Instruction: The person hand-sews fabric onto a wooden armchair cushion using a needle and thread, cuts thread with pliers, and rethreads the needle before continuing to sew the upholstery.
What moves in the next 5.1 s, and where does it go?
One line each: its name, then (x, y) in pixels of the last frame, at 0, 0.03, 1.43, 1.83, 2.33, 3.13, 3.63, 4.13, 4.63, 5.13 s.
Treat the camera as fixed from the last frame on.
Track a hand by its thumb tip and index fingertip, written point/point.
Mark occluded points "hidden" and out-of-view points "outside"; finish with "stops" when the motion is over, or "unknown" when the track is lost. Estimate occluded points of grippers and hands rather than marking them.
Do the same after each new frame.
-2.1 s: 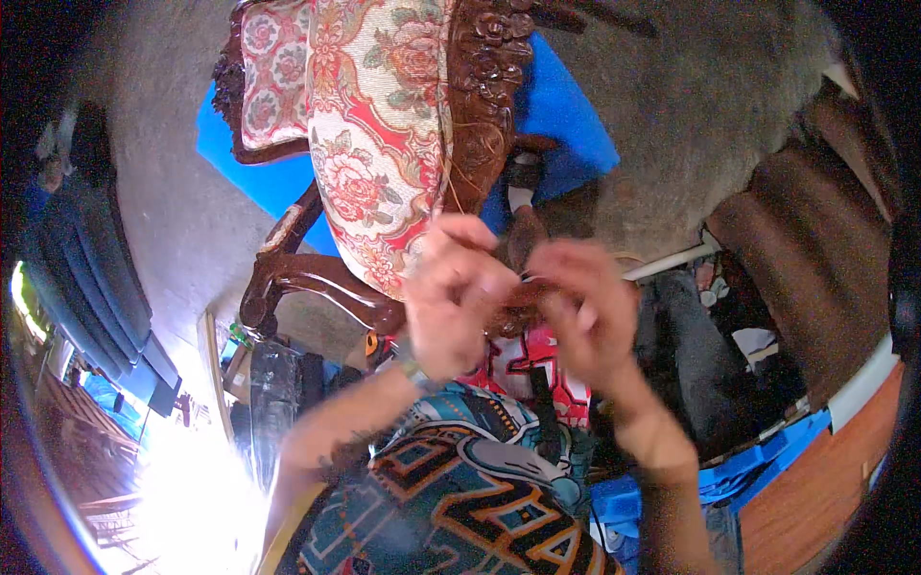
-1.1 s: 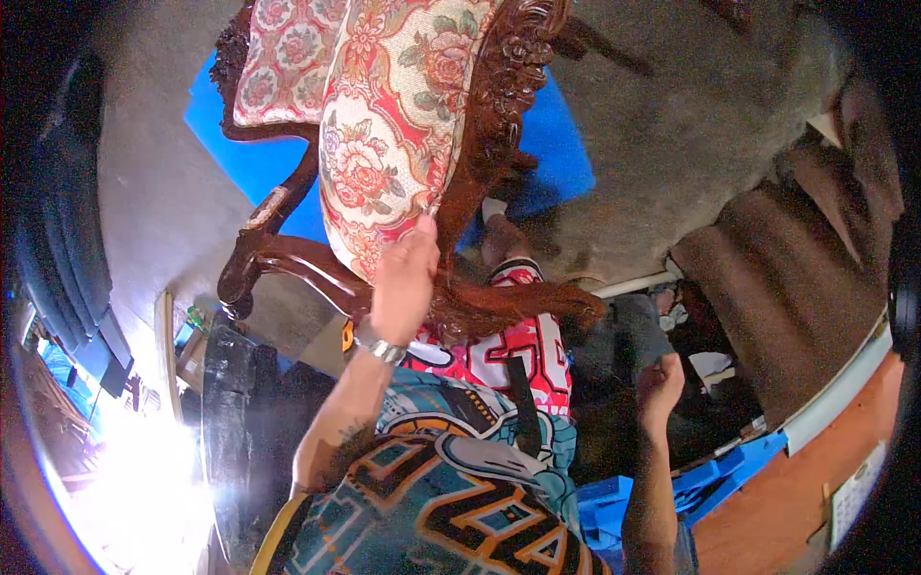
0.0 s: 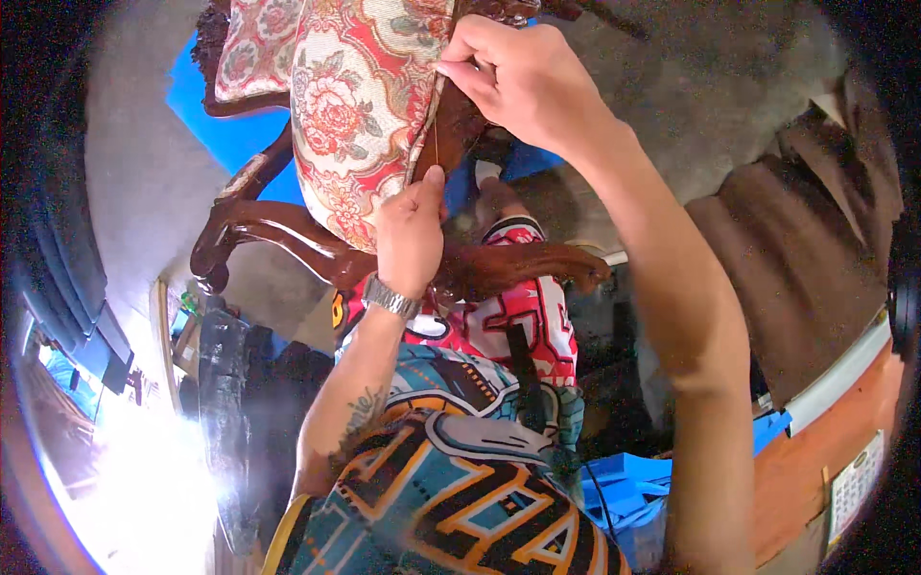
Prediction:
sewing needle: (437, 69) (435, 70) (447, 44) (464, 78) (473, 80) (438, 77) (452, 153) (464, 224) hidden hidden
tan sewing thread: (437, 141) (435, 142) (444, 142) (431, 140) (430, 129) (406, 153) (251, 188) (306, 27) (455, 119) (472, 132)
left hand: (438, 170)/(434, 215) (438, 168)/(436, 214) (447, 167)/(452, 205) (389, 164)/(396, 198) (382, 148)/(376, 187) (375, 175)/(377, 190) (177, 429)/(167, 394) unknown
right hand: (455, 71)/(463, 59) (450, 68)/(463, 59) (455, 72)/(463, 68) (473, 77)/(482, 75) (471, 75)/(486, 77) (453, 76)/(469, 72) (433, 86)/(450, 82) (437, 135)/(445, 115) (452, 136)/(459, 137) (627, 345)/(614, 362)

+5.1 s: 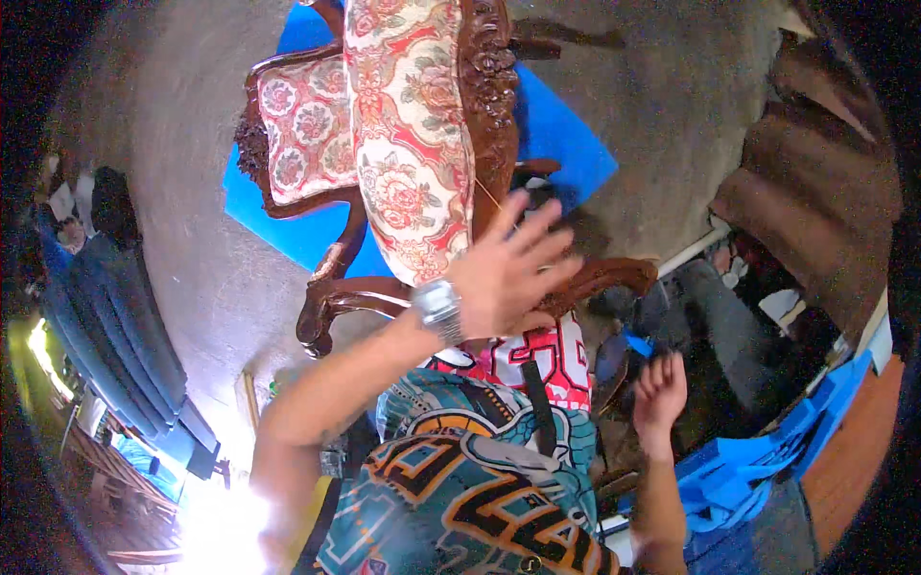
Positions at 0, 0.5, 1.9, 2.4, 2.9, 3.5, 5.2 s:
sewing needle: hidden hidden (469, 158) (463, 158) (457, 166) (456, 175) hidden
tan sewing thread: (489, 194) (490, 269) (456, 289) (485, 256) (488, 261) (476, 258) (494, 231)
left hand: (545, 308)/(565, 258) (525, 381)/(504, 372) (480, 428)/(426, 422) (419, 422)/(386, 417) (415, 421)/(389, 408) (545, 398)/(505, 402) (394, 112)/(363, 45)
right hand: (679, 356)/(669, 375) (650, 437)/(650, 446) (474, 163)/(488, 158) (470, 162)/(484, 158) (463, 165)/(474, 160) (462, 172)/(477, 170) (565, 272)/(576, 293)

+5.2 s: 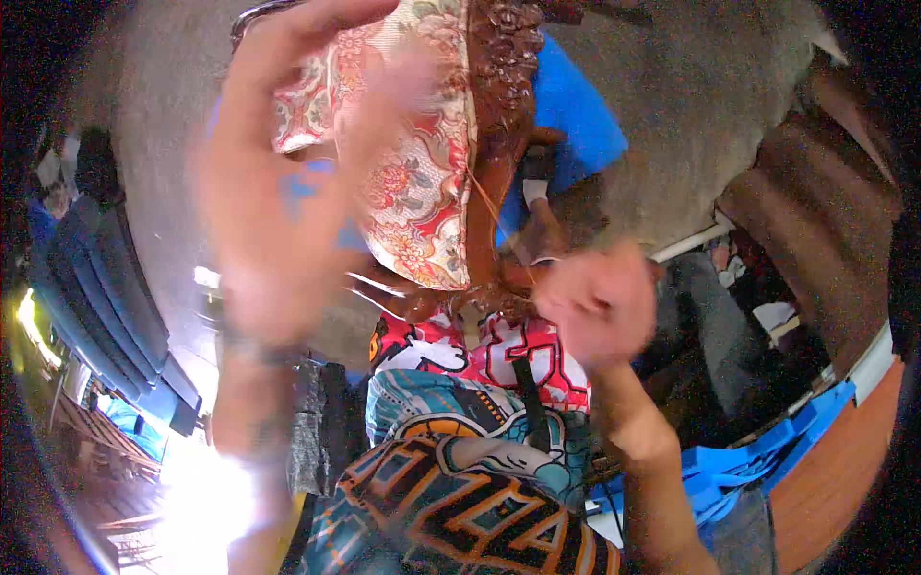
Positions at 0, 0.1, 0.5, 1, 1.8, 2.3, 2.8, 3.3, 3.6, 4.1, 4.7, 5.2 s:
sewing needle: hidden hidden hidden hidden (464, 161) (442, 147) (440, 146) (458, 143) (458, 143) stops
tan sewing thread: (497, 218) (488, 191) (546, 308) (466, 267) (450, 204) (448, 202) (447, 199) (454, 195) (454, 198) (453, 244) (442, 208) (438, 216)
left hand: (383, 88)/outside (545, 250)/(538, 134) (456, 240)/(448, 207) (421, 250)/(425, 286) (448, 260)/(436, 231) (433, 266)/(437, 222) (436, 266)/(443, 222) (441, 266)/(449, 221) (444, 266)/(449, 222) (412, 253)/(415, 223) (400, 232)/(404, 210) (402, 230)/(407, 208)
right hand: (577, 271)/(586, 294) (698, 311)/(690, 332) (746, 371)/(739, 384) (652, 311)/(644, 313) (475, 157)/(494, 152) (442, 144)/(458, 138) (443, 140)/(457, 134) (455, 134)/(471, 129) (460, 137)/(470, 129) (465, 144)/(481, 141) (460, 168)/(487, 154) (466, 151)/(484, 149)

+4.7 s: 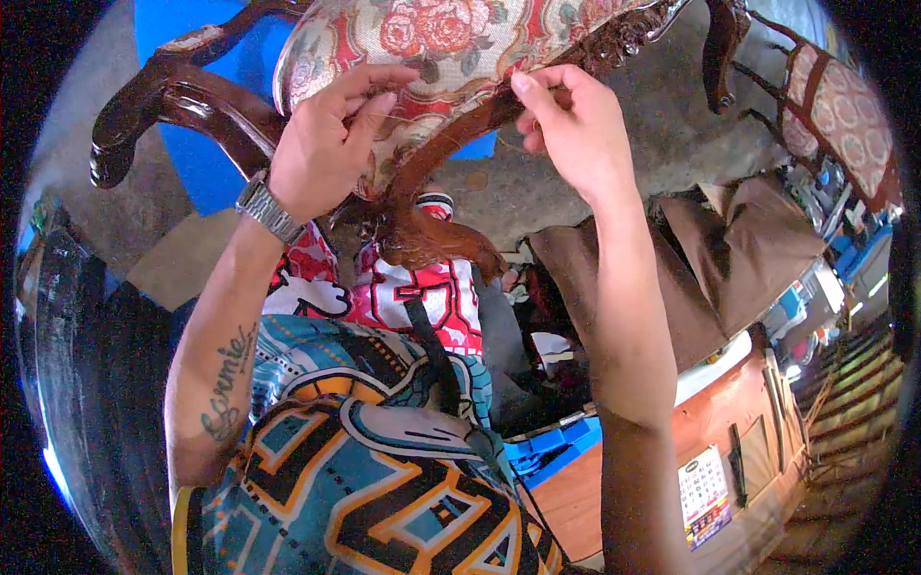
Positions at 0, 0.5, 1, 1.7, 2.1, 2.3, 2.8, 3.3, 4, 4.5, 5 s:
sewing needle: (511, 78) (525, 80) (547, 64) (512, 71) hidden hidden hidden hidden hidden hidden hidden
tan sewing thread: (453, 109) (444, 113) (451, 105) (454, 106) (604, 98) (708, 112) (712, 98) (546, 180) (381, 164) (342, 141) (366, 283)
left hand: (385, 101)/(404, 83) (389, 100)/(405, 82) (389, 101)/(407, 77) (394, 119)/(409, 91) (548, 84)/(529, 73) outside unknown
right hand: (513, 93)/(529, 100) (533, 86)/(547, 98) (535, 75)/(551, 79) (522, 77)/(531, 86) (519, 79)/(524, 80) (552, 123)/(567, 115) (527, 135)/(551, 132) (536, 325)/(518, 339) (396, 394)/(398, 395) (374, 386)/(375, 386) (406, 393)/(404, 396)

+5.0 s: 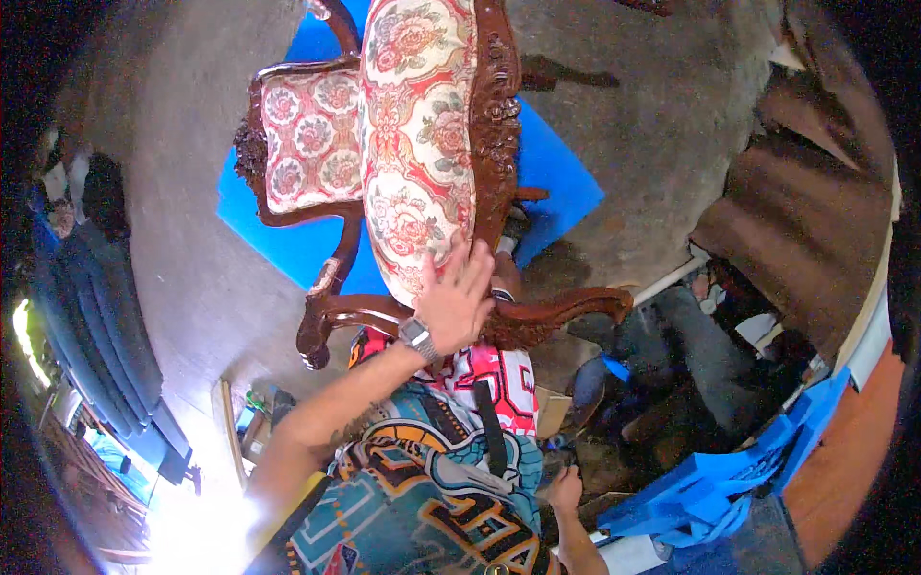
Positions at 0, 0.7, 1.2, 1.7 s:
tan sewing thread: (511, 381) (509, 310) (475, 274) (467, 284)
left hand: (488, 302)/(484, 257) (452, 290)/(444, 276) (458, 303)/(455, 278) (424, 286)/(434, 257)
right hand: (562, 469)/(563, 472) (635, 335)/(634, 337) (475, 219)/(484, 216) (477, 214)/(486, 210)

